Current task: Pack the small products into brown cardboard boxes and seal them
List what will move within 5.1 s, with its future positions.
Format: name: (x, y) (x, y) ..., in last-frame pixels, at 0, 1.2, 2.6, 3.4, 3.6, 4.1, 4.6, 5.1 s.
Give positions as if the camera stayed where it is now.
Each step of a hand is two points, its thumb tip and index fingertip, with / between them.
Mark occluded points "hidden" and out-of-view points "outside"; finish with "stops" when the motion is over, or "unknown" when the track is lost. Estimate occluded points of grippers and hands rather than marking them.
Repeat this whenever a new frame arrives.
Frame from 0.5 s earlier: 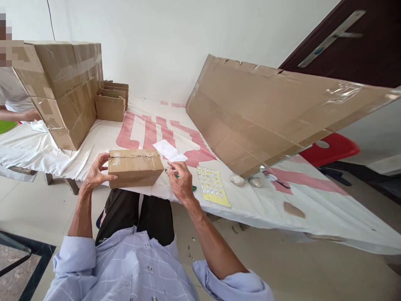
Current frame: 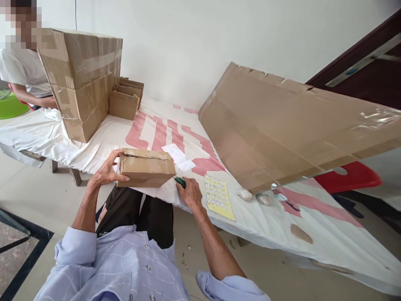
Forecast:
small brown cardboard box: (146, 168) (145, 170) (152, 171) (151, 171) (148, 165) (146, 157) stops
green utility knife: (182, 183) hidden (193, 184) stops
small white sticker: hidden (136, 173) (136, 173) (131, 162) (118, 162) (137, 183) (162, 192) (183, 186)
left hand: (129, 180)/(126, 152) (151, 187)/(143, 152) (154, 186)/(148, 150) (151, 184)/(147, 153) (141, 179)/(136, 150) (141, 168)/(140, 174) (157, 183)/(153, 186) (161, 179)/(159, 183)
right hand: (179, 183)/(180, 178) (145, 168)/(141, 169) (148, 163)/(149, 167) (144, 156)/(145, 163) (145, 153)/(149, 159) (155, 177)/(152, 183) (159, 184)/(155, 193) (158, 182)/(158, 184)

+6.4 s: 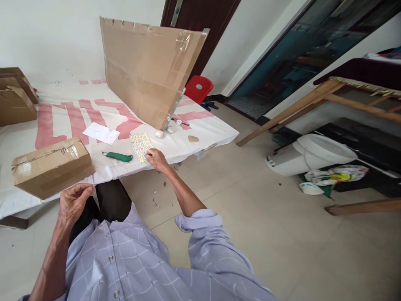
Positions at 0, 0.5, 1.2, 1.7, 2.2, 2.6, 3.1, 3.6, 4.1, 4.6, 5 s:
small brown cardboard box: (53, 168) (53, 168) (53, 168) (53, 168) (58, 175) (57, 173) (49, 171) stops
left hand: (95, 188)/(92, 188) (93, 188)/(91, 188) (93, 188)/(90, 187) (30, 189)/(20, 185) (35, 184)/(26, 174) (37, 183)/(28, 171) (58, 181)/(56, 180) (95, 194)/(95, 185) (87, 181)/(87, 188) (92, 181)/(94, 187) (101, 183)/(104, 187)
right hand: (147, 156)/(148, 158) (144, 158)/(145, 160) (143, 160)/(143, 162) (142, 162)/(142, 166) (141, 162)/(138, 164) (126, 163)/(120, 163) (110, 186)/(101, 189) (101, 199)/(93, 204) (97, 196)/(94, 196) (89, 184)/(94, 187) (116, 166)/(116, 170)

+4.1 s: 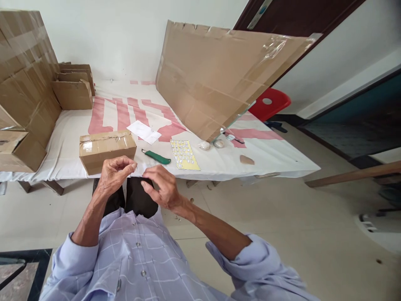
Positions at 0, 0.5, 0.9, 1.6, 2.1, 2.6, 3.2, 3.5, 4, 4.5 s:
small brown cardboard box: (107, 150) (107, 150) (107, 150) (107, 150) (107, 150) (107, 150) (107, 150) (106, 152) (105, 160) (102, 164)
left hand: (139, 164)/(134, 171) (142, 165)/(142, 171) (147, 171)/(148, 175) (123, 162)/(122, 164) (124, 163)/(123, 164) (126, 164)/(125, 164) (89, 150)/(79, 145) (95, 161)/(83, 145) (93, 170)/(84, 151) (88, 164)/(88, 154)
right hand: (141, 181)/(138, 180) (140, 167)/(138, 172) (160, 159)/(157, 164) (189, 159)/(186, 161) (187, 159)/(183, 160) (185, 159)/(185, 163) (200, 141)/(192, 155) (156, 143)/(149, 146) (140, 154)/(137, 154) (155, 160)/(154, 159)

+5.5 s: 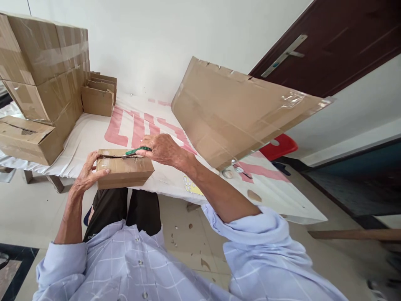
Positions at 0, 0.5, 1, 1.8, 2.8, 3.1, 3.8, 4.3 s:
small brown cardboard box: (124, 169) (126, 169) (128, 169) (129, 165) (128, 164) (129, 164) (131, 160) (136, 159)
green utility knife: (138, 150) (151, 152) (158, 153) (177, 175) stops
left hand: (109, 169)/(106, 155) (109, 169)/(108, 156) (112, 169)/(111, 155) (111, 168)/(109, 149) (112, 167)/(109, 148) (111, 166)/(109, 149) (112, 159)/(107, 145) (114, 158)/(108, 144)
right hand: (136, 151)/(143, 154) (144, 154)/(157, 155) (155, 155)/(165, 157) (152, 157)/(149, 155) (146, 156)/(145, 162) (144, 159)/(144, 163) (149, 162)/(146, 168) (214, 152)/(210, 155)

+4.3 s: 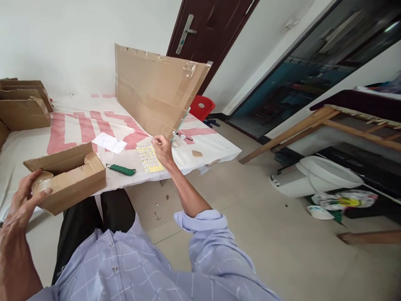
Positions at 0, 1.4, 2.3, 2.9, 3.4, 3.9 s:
left hand: (50, 184)/(43, 169) (50, 183)/(42, 167) (51, 191)/(43, 173) (40, 187)/(41, 172) (35, 188)/(43, 175) (52, 195)/(45, 175)
right hand: (152, 138)/(151, 141) (164, 150)/(164, 146) (165, 155)/(164, 150) (132, 149)/(128, 148) (85, 177)/(80, 175) (92, 197)/(93, 203)

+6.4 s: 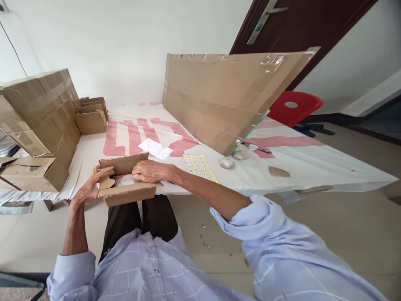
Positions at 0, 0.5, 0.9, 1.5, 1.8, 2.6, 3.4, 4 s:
small brown cardboard box: (127, 181) (131, 182) (131, 183) (132, 182) (130, 174) (123, 173) stops
pack of wet wipes: (126, 180) (129, 181) (131, 182) (129, 169) (132, 146) (106, 130) (111, 139) (108, 118)
left hand: (113, 191)/(114, 169) (113, 196)/(116, 173) (119, 200)/(113, 167) (120, 194)/(106, 159) (118, 186)/(102, 154) (90, 132)/(93, 125) (97, 133)/(105, 140) (90, 117)/(98, 117)
right hand: (136, 175)/(142, 183) (144, 180)/(141, 177) (140, 187)/(134, 183) (137, 173)/(128, 161) (139, 151)/(133, 137) (121, 134)/(119, 116) (120, 125)/(121, 135) (121, 105)/(119, 112)

